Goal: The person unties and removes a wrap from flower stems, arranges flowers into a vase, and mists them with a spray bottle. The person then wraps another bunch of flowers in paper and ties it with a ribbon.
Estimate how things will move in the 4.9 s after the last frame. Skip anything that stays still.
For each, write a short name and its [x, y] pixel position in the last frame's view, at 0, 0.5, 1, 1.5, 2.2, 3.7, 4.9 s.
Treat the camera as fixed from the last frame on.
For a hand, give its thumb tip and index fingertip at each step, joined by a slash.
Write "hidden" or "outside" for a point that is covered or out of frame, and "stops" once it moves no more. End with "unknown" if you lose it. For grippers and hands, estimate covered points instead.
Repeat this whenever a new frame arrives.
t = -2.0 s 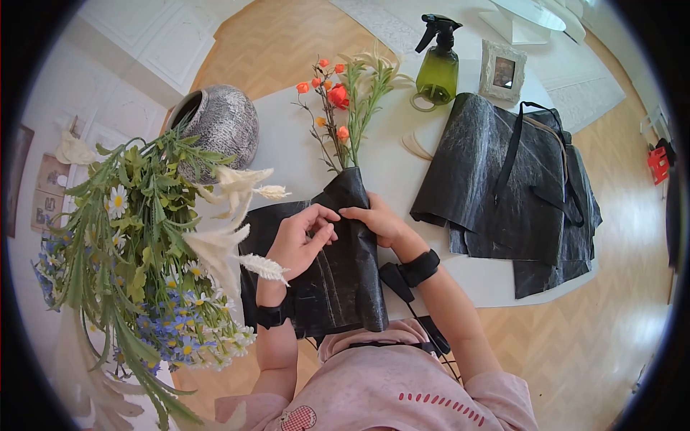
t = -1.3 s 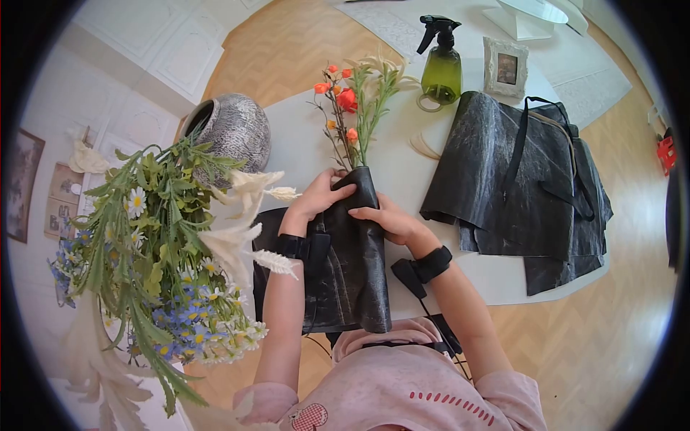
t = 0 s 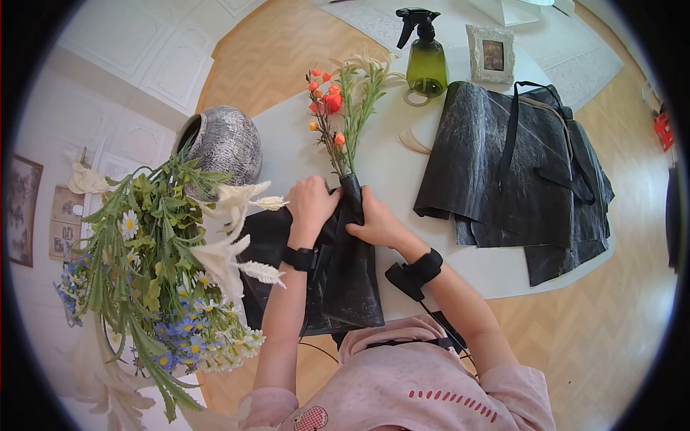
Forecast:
bunch of orange and red flowers with green sprigs: [343, 111] [344, 111] [342, 113] [339, 113] [324, 110] [303, 116] [308, 111]
black marbled wrapping paper sheet: [334, 262] [337, 263] [329, 263] [331, 263] [340, 252] [351, 245] [357, 242]
left hand: [341, 191]/[323, 194] [351, 200]/[342, 204] [362, 187]/[345, 199] [351, 190]/[332, 193] [326, 167]/[340, 172] [317, 200]/[332, 200] [348, 182]/[356, 184]
right hand: [352, 224]/[361, 199] [352, 222]/[361, 195] [344, 232]/[350, 194] [338, 231]/[347, 189] [343, 195]/[334, 201] [372, 172]/[374, 170] [361, 266]/[385, 237]

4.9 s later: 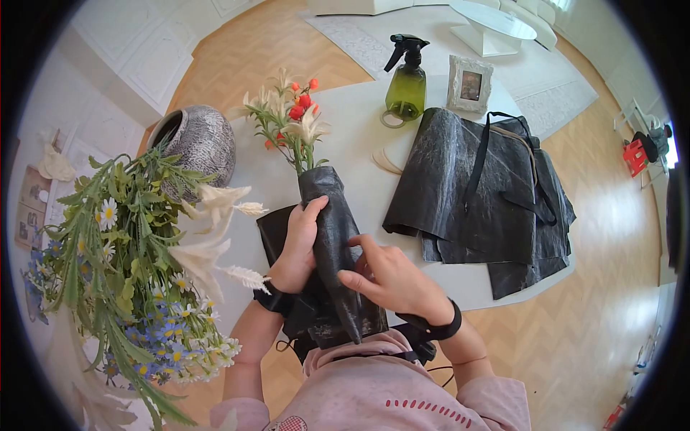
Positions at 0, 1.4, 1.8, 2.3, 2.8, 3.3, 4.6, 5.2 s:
bunch of orange and red flowers with green sprigs: [294, 122] [320, 129] [316, 138] [324, 139] [322, 138] [327, 139] [313, 138] [322, 135]
black marbled wrapping paper sheet: [332, 253] [322, 269] [328, 281] [340, 284] [333, 281] [327, 281] [318, 279] [321, 287]
left hand: [325, 195]/[332, 198] [326, 218]/[333, 211] [311, 241]/[322, 217] [323, 277]/[334, 267] [310, 279]/[324, 261] [306, 282]/[318, 265] [329, 290]/[322, 266] [303, 247]/[298, 212]
right hand: [339, 276]/[359, 249] [348, 192]/[358, 168] [336, 200]/[343, 199] [341, 196]/[346, 193] [348, 193]/[358, 179] [348, 198]/[358, 190] [333, 256]/[345, 235] [343, 257]/[340, 223]

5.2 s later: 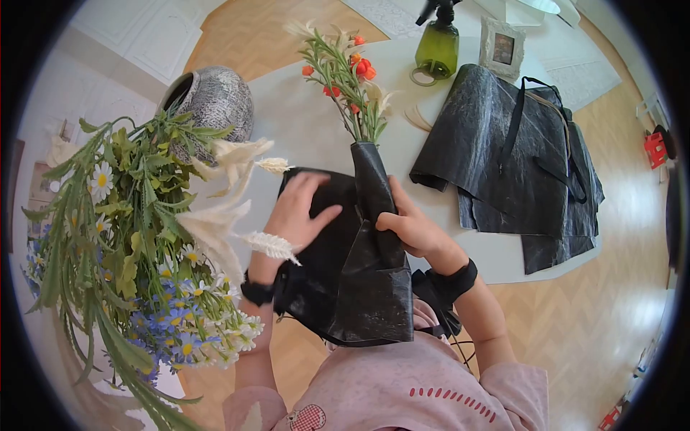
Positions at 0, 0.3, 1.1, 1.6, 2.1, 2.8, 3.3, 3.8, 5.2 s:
bunch of orange and red flowers with green sprigs: [351, 86] [380, 74] [364, 81] [357, 85] [354, 87] [359, 91] [361, 91] [358, 88] [356, 86]
black marbled wrapping paper sheet: [350, 253] [365, 250] [355, 252] [339, 257] [340, 243] [347, 258] stops
left hand: [331, 209]/[325, 170] [350, 203]/[344, 160] [306, 221]/[318, 187] unknown
right hand: [376, 220]/[371, 182] [407, 216]/[387, 175] [392, 209]/[396, 168] [391, 206]/[397, 165] [383, 215]/[394, 171] [408, 269]/[426, 210] [402, 242]/[417, 207] [397, 230]/[403, 189] [370, 170]/[395, 156]

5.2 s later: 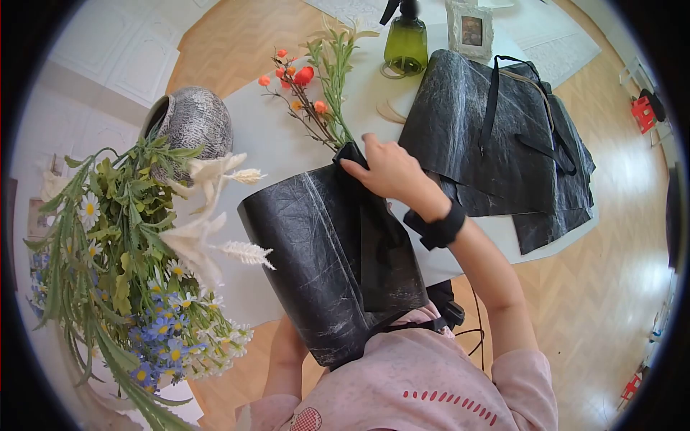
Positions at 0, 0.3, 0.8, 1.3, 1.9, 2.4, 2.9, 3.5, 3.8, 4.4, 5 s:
black marbled wrapping paper sheet: [332, 256] [332, 258] [327, 260] [323, 259] [322, 261] [335, 248] [338, 239] [336, 246] [330, 246] [331, 253] [323, 248]
right hand: [347, 169]/[371, 153] [349, 168]/[359, 154] [355, 172]/[358, 142] [371, 229]/[382, 174] [396, 235]/[397, 208] [399, 233]/[393, 189] [374, 246]/[361, 204] [342, 188]/[346, 187] [370, 169]/[380, 151] [350, 179]/[355, 176] [357, 182]/[364, 155]

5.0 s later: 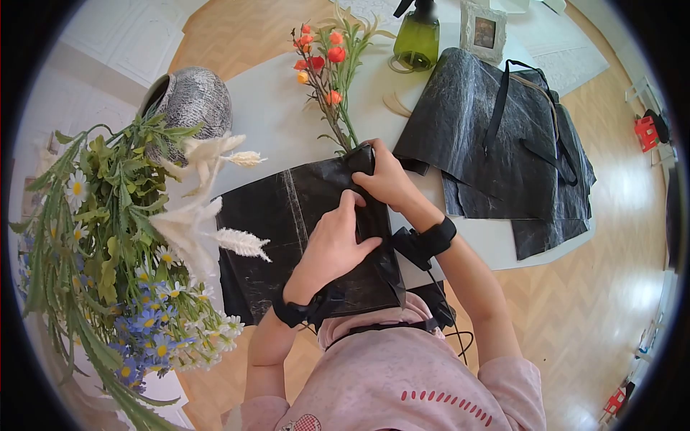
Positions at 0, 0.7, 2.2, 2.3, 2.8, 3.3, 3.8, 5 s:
bunch of orange and red flowers with green sprigs: [337, 82] [334, 90] [331, 77] [333, 75] [333, 74] [324, 64] [303, 79] [308, 85]
black marbled wrapping paper sheet: [318, 239] [315, 241] [308, 232] [306, 232] [304, 225] [311, 225] [312, 224] [299, 226]
left hand: [370, 235]/[359, 207] [362, 272]/[363, 261] [357, 270]/[331, 241] [343, 280]/[322, 252] [335, 241]/[336, 227] [380, 244]/[362, 229] [319, 249]/[325, 219] [305, 227]/[308, 206]
right hand: [358, 175]/[366, 147] [344, 183]/[355, 152] [349, 162]/[351, 117] [348, 163]/[350, 118] [349, 162]/[352, 117] [344, 173]/[345, 122] [327, 156]/[339, 143] [323, 145]/[331, 150]

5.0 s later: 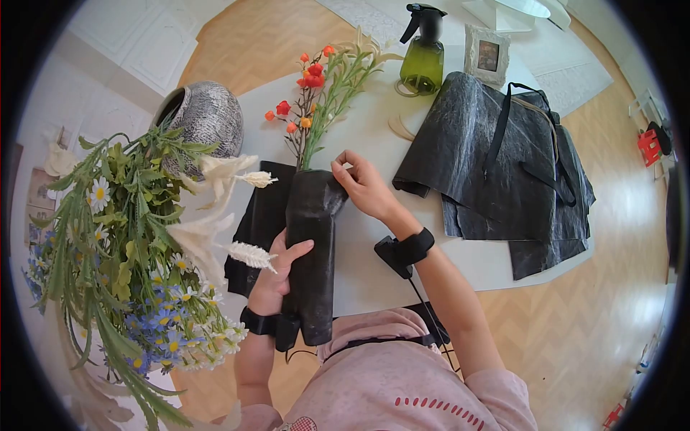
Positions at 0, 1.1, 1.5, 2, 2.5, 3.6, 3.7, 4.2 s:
bunch of orange and red flowers with green sprigs: [318, 108] [318, 87] [340, 85] [344, 90] [347, 91] [314, 87] stops
black marbled wrapping paper sheet: [304, 242] [304, 234] [318, 239] [316, 231] [298, 219] [297, 244] [299, 242] [311, 256]
left hand: [310, 243]/[313, 223] [347, 249]/[335, 223] [368, 245]/[361, 223] [357, 269]/[345, 240] [311, 291]/[295, 266] [316, 249]/[305, 221] [312, 246]/[309, 226] [323, 254]/[308, 226]
right hand: [330, 166]/[337, 171] [318, 215]/[340, 221] [333, 184]/[336, 180] [332, 164]/[328, 169] [323, 154]/[318, 160] [285, 155]/[284, 152] [285, 156]/[284, 153] [300, 156]/[310, 149]

